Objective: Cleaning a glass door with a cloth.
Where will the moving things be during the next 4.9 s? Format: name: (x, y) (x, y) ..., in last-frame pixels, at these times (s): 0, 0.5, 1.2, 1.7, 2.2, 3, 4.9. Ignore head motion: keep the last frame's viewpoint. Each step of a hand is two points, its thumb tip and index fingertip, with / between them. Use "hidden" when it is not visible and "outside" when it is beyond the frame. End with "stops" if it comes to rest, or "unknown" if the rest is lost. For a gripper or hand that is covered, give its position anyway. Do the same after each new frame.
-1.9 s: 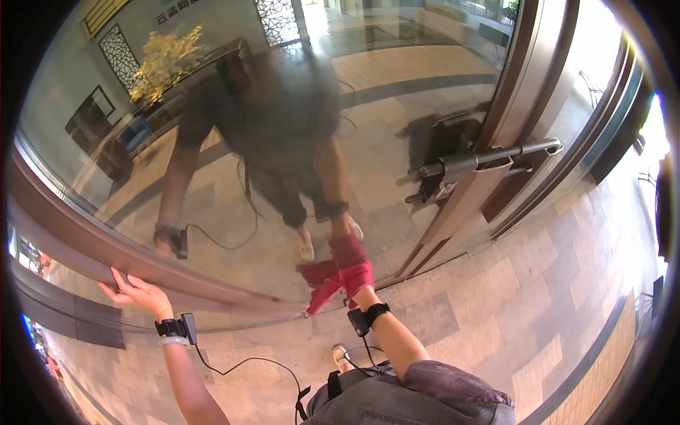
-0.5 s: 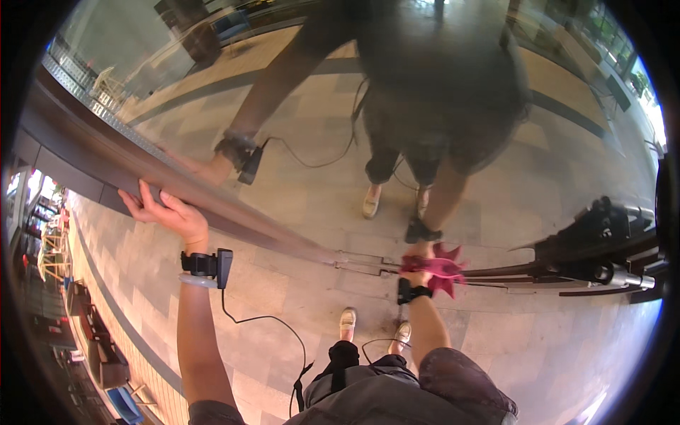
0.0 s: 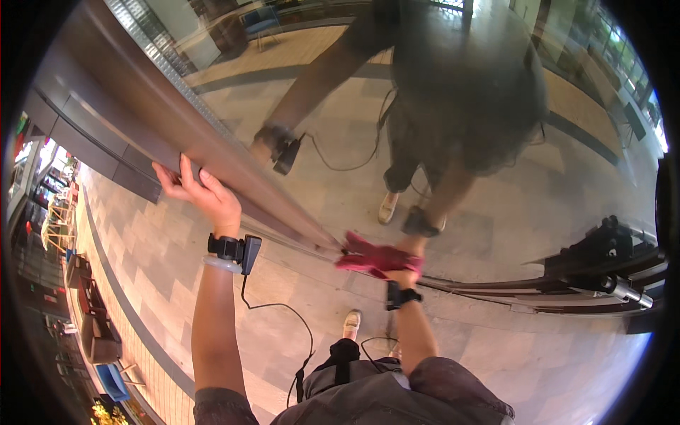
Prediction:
pink cleaning cloth: (374, 261) (450, 273) (496, 288) (338, 250) (329, 298) hidden hidden
left hand: (201, 170)/(181, 151) (221, 154)/(204, 134) (210, 156)/(194, 137) (226, 161)/(210, 141) (315, 313)/(311, 287) unknown
right hand: (413, 251)/(405, 243) (442, 258)/(437, 248) (514, 274)/(511, 267) (386, 236)/(375, 237) (301, 339)/(284, 316) (633, 257)/(629, 254) (633, 257)/(631, 248)

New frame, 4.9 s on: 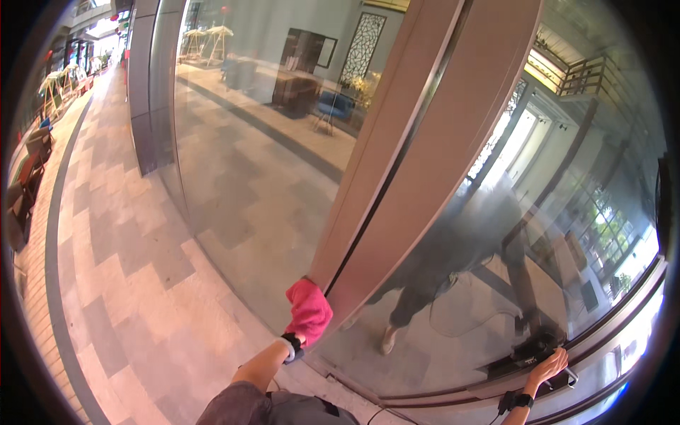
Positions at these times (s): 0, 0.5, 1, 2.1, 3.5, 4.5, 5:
pink cleaning cloth: hidden hidden hidden hidden (226, 160) (271, 82) (237, 118)
right hand: (558, 351)/(557, 350) (557, 352)/(557, 350) (556, 350)/(553, 350) (553, 348)/(551, 348) (342, 237)/(367, 224) (353, 247)/(368, 232) (351, 247)/(366, 233)

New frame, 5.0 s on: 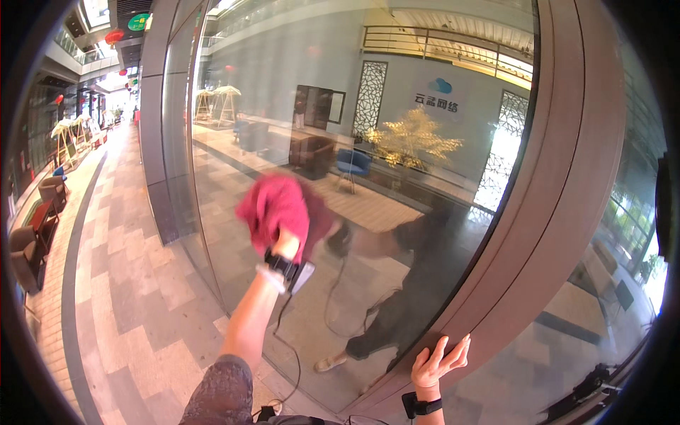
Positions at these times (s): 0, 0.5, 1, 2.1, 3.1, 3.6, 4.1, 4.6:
pink cleaning cloth: (274, 212) (453, 273) (260, 119) (318, 49) (345, 253) (208, 198) (268, 147) (307, 245)
left hand: (298, 203)/(282, 189) (432, 296)/(468, 282) (257, 110)/(247, 99) (304, 44)/(299, 43) (335, 247)/(357, 243) (204, 191)/(199, 200) (294, 197)/(283, 163) (292, 252)/(297, 239)
right hand: (429, 350)/(446, 336) (423, 347)/(449, 336) (421, 353)/(446, 341) (422, 357)/(448, 349) (428, 348)/(462, 350) (428, 350)/(462, 355) (434, 355)/(465, 358) (428, 359)/(459, 360)

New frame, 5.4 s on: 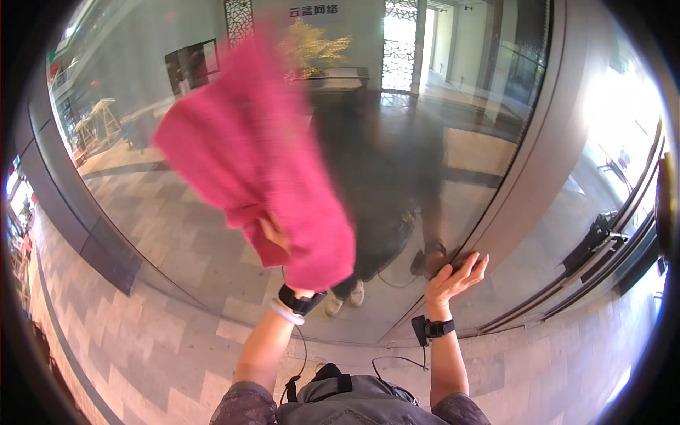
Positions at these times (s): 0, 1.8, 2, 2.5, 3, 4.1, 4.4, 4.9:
pink cleaning cloth: (266, 165) (269, 221) (199, 172) (184, 255) (117, 179) (114, 205) (98, 109) (105, 97)
left hand: (329, 234)/(296, 203) (262, 236)/(269, 225) (193, 199)/(184, 196) (170, 245)/(170, 247) (129, 191)/(138, 178) (103, 201)/(104, 188) (128, 130)/(118, 108) (106, 109)/(96, 86)
right hand: (450, 265)/(478, 252) (455, 260)/(487, 246) (464, 260)/(494, 250) (469, 259)/(498, 252) (490, 253)/(508, 245) (487, 252)/(506, 247) (489, 256)/(498, 250) (488, 255)/(505, 253)

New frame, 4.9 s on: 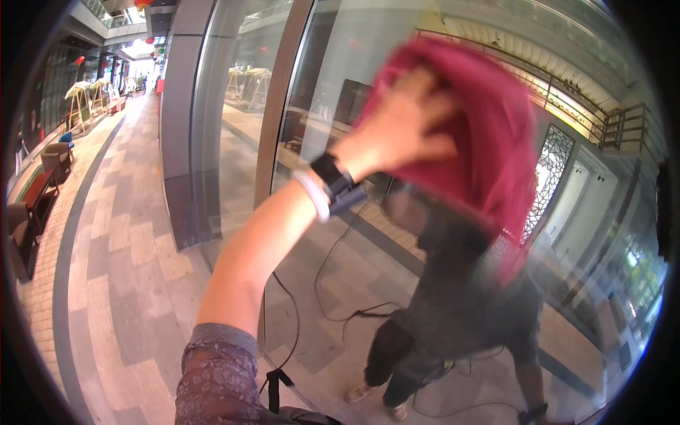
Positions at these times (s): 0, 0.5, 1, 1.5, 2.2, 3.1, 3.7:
pink cleaning cloth: (462, 133) (305, 99) (615, 274) (446, 9) hidden (457, 37) hidden
left hand: (449, 146)/(457, 100) (330, 74)/(311, 78) (580, 304)/(615, 284) (450, 23)/(422, 22) unknown

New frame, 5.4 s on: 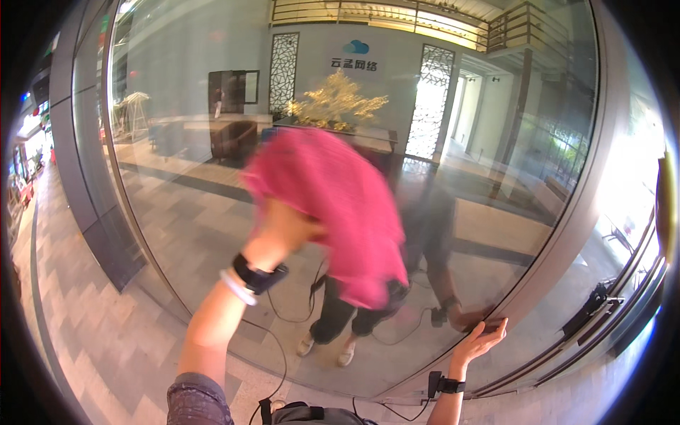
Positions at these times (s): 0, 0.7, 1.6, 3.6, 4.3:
pink cleaning cloth: (331, 207) (254, 239) (397, 277) (212, 281) (167, 253)
left hand: (330, 215)/(318, 186) (298, 262)/(295, 256) (315, 321)/(329, 305) (131, 371)/(130, 365) (128, 394)/(126, 387)
right hand: (483, 320)/(506, 318) (483, 321)/(505, 317) (406, 286)/(428, 268) (206, 292)/(203, 287) (167, 256)/(166, 253)

